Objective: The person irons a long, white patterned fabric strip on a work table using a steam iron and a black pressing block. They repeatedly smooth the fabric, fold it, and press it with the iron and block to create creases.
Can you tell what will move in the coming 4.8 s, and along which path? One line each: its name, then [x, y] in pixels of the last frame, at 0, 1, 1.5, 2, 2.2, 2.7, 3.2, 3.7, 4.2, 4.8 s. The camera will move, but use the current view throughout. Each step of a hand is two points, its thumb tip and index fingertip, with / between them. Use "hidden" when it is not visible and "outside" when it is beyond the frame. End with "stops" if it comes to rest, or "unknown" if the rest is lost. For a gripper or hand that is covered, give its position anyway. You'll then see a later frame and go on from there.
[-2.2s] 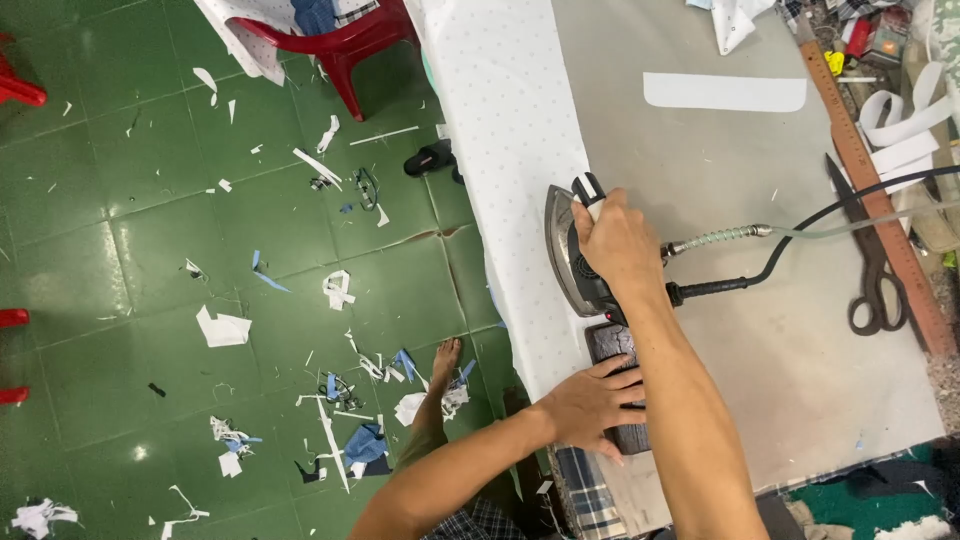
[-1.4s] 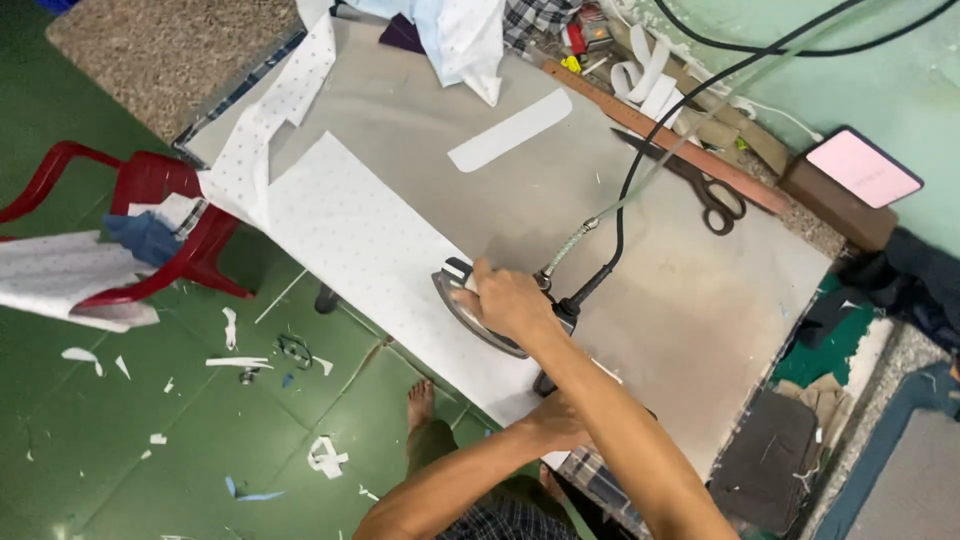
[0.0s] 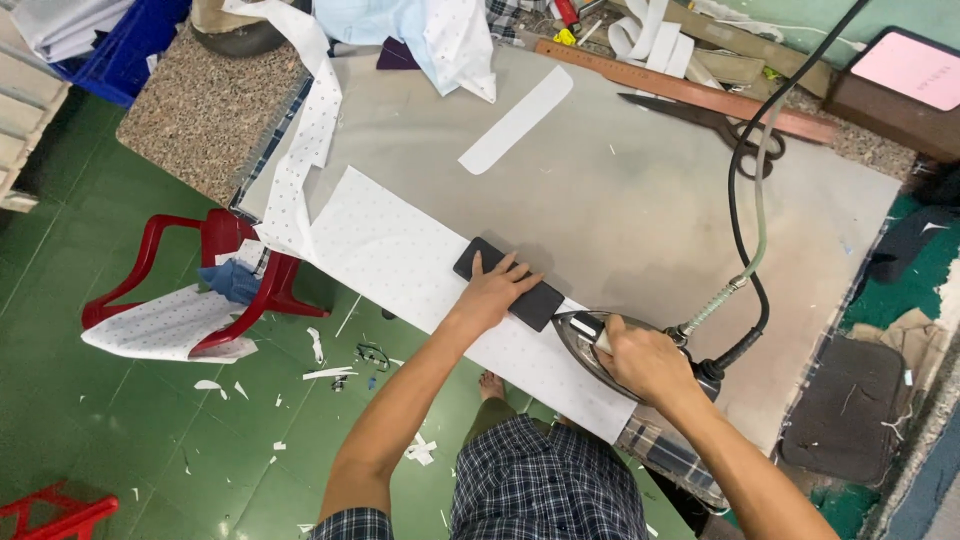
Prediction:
steam iron: [624, 354] [593, 331] [597, 336] [693, 380] [741, 416] [813, 465] [758, 306] [755, 281] stops
black pressing block: [509, 283] [458, 258] [475, 266] [538, 297] [585, 324] [742, 299] [789, 227] stops
long white patterned fabric strip: [468, 300] [468, 300] [468, 300] [468, 300] [468, 300] [468, 300] [468, 300] [472, 299] [487, 304] [528, 324]
left hand: [501, 314]/[539, 278] [460, 289]/[484, 244] [474, 300]/[499, 256] [545, 330]/[573, 288] [602, 358]/[630, 315] [775, 324]/[797, 291] [562, 331]/[553, 289] [360, 202]/[344, 173] [389, 238]/[375, 203] [499, 308]/[496, 262]
right hand: [601, 359]/[616, 346] [565, 333]/[579, 321] [560, 332]/[586, 323] [657, 374]/[680, 373] [712, 407]/[736, 408] [801, 443]/[835, 460] [750, 259]/[784, 279] [615, 343]/[646, 333] [577, 415]/[622, 390] [559, 364]/[592, 329]

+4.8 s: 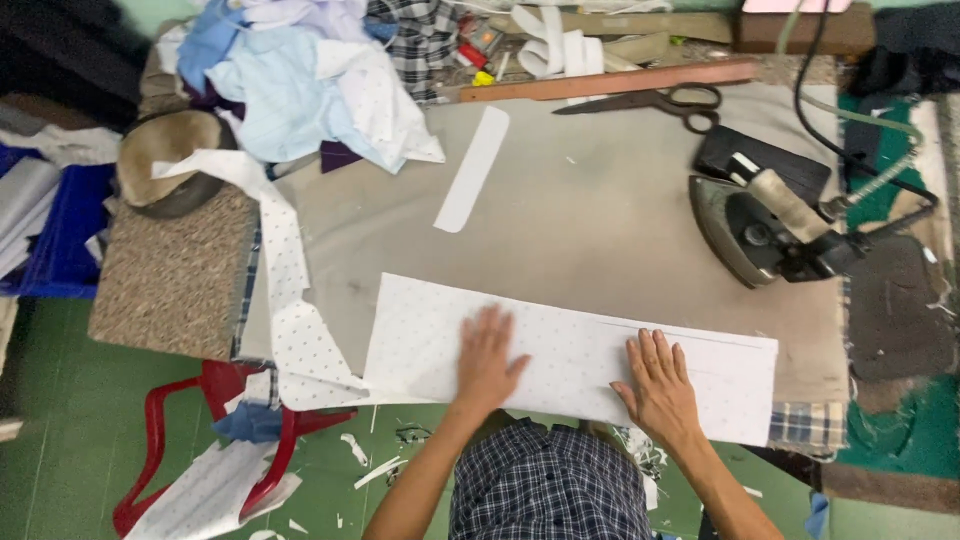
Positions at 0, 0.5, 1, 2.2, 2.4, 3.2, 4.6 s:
small white interfacing strip with rounded corners: [471, 168] [471, 168] [477, 170] [550, 351] [564, 351] [563, 367] [506, 335]
left hand: [534, 355]/[512, 312] [377, 301]/[352, 282] [460, 219]/[436, 216] [463, 340]/[469, 333] [557, 423]/[529, 322] [491, 341]/[500, 347] [455, 427]/[436, 406]
right hand: [614, 385]/[630, 338] [587, 373]/[599, 328] [567, 341]/[573, 313] [672, 350]/[639, 351] [597, 377]/[598, 374] [628, 398]/[624, 392] [746, 205]/[792, 195]

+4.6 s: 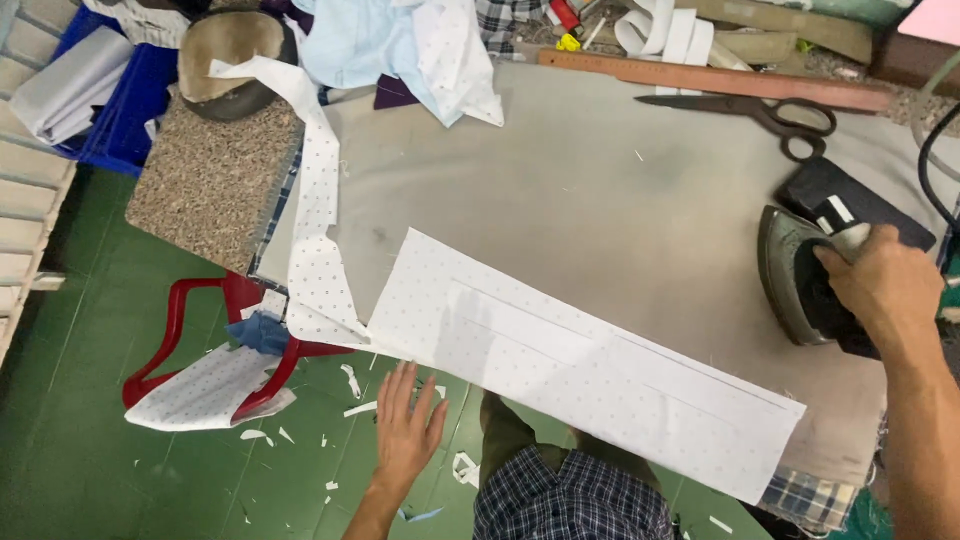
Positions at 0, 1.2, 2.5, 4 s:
steam iron: [828, 282] [719, 240] [706, 233] [706, 234]
left hand: [446, 400]/[432, 377] [522, 364]/[510, 330] [528, 349]/[515, 304] [529, 350]/[512, 300]
right hand: [822, 251]/[880, 253] [702, 218]/[732, 206] [690, 210]/[740, 211] [696, 208]/[738, 203]

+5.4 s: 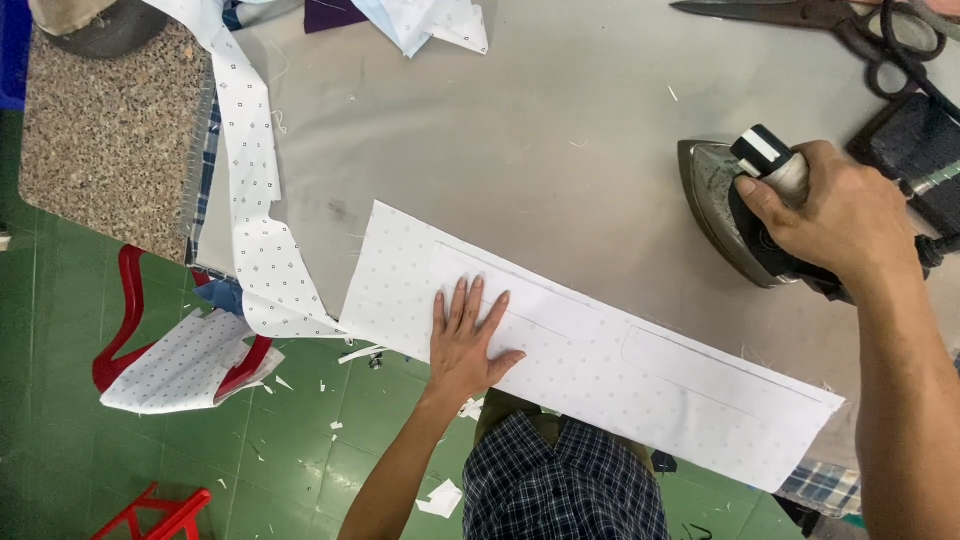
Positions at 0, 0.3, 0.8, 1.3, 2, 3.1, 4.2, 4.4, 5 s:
steam iron: [762, 216] [758, 217] [760, 220] [764, 257] [698, 365] [646, 354] [607, 332] [608, 332] [596, 328]
left hand: [525, 353]/[506, 292] [525, 354]/[505, 293] [524, 358]/[502, 296] [532, 359]/[512, 298] [531, 355]/[512, 294] [509, 339]/[488, 282] [494, 332]/[467, 274] stops
right hand: [745, 183]/[799, 182] [748, 184]/[796, 176] [751, 186]/[798, 172] [753, 246]/[787, 202] [685, 399]/[713, 341] [616, 381]/[657, 358] [576, 356]/[616, 332] [575, 355]/[614, 332] [564, 351]/[598, 321]

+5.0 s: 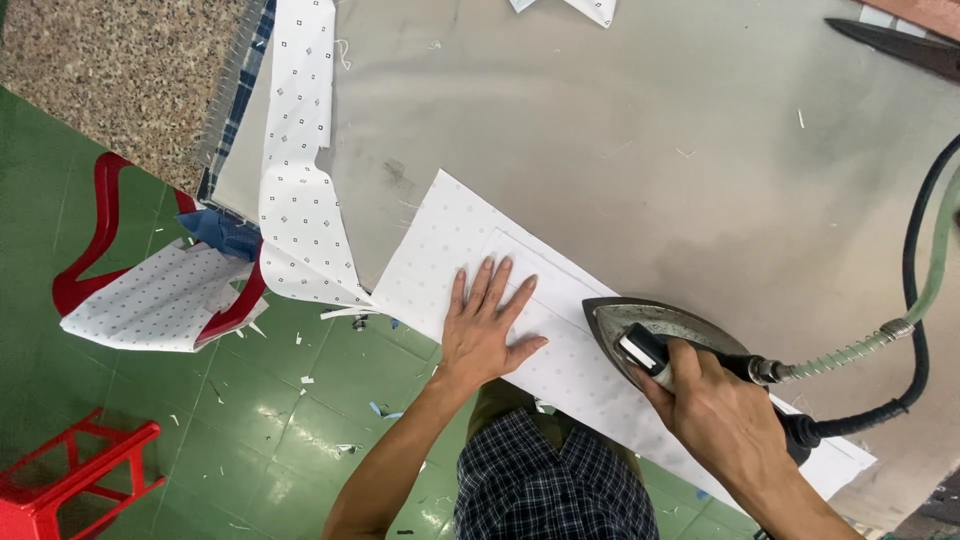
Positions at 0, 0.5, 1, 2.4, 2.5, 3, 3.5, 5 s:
steam iron: [675, 360] [638, 338] [633, 338] [589, 317] [585, 322] [584, 350] [550, 325] [578, 357]
left hand: [549, 338]/[534, 276] [545, 338]/[527, 273] [540, 333]/[521, 272] [521, 318]/[493, 261] [521, 320]/[493, 262] [519, 327]/[492, 268] [512, 328]/[475, 262] outside/[808, 463]
right hand: [635, 378]/[677, 353] [602, 354]/[645, 328] [601, 353]/[645, 327] [567, 332]/[612, 311] [564, 335]/[603, 295] [686, 415]/[647, 361] [552, 315]/[595, 288] outside

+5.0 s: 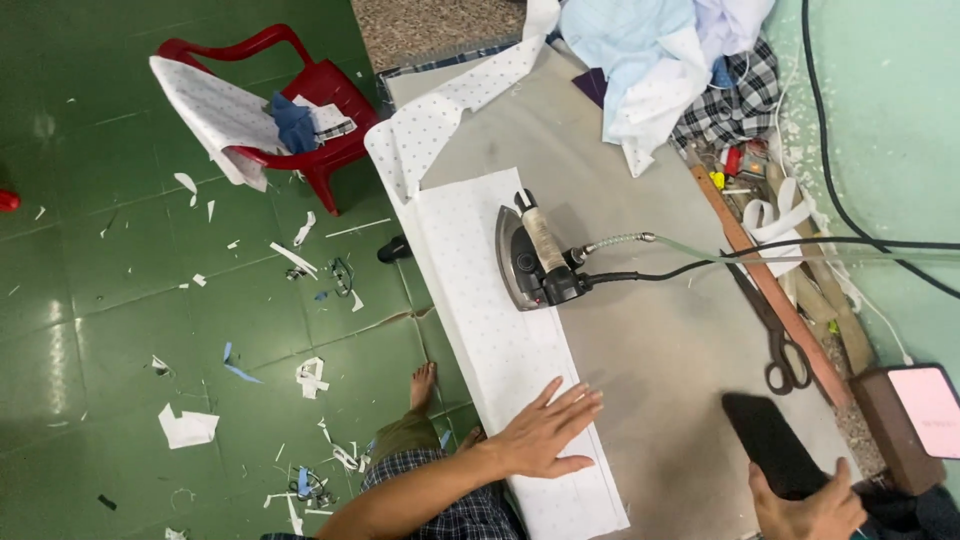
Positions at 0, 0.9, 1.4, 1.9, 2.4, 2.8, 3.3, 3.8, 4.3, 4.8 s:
steam iron: [534, 258] [516, 248] [509, 237] [513, 229] [500, 235] [499, 238] [503, 237] [512, 239] stops
black pressing block: [780, 453] [429, 400] [557, 370] [549, 347] stops
left hand: [593, 464]/[603, 404] [414, 421]/[435, 375] [536, 388]/[578, 365] [536, 371]/[568, 349] [546, 365]/[567, 335] [549, 363]/[566, 334] [549, 372]/[567, 335] [556, 366]/[572, 335] stops
right hand: [755, 461]/[845, 465] [511, 247]/[542, 214] [501, 205]/[523, 222] [498, 194]/[524, 204] [499, 197]/[514, 201] [491, 197]/[518, 209] [496, 196]/[519, 208] [500, 200]/[525, 206] stops

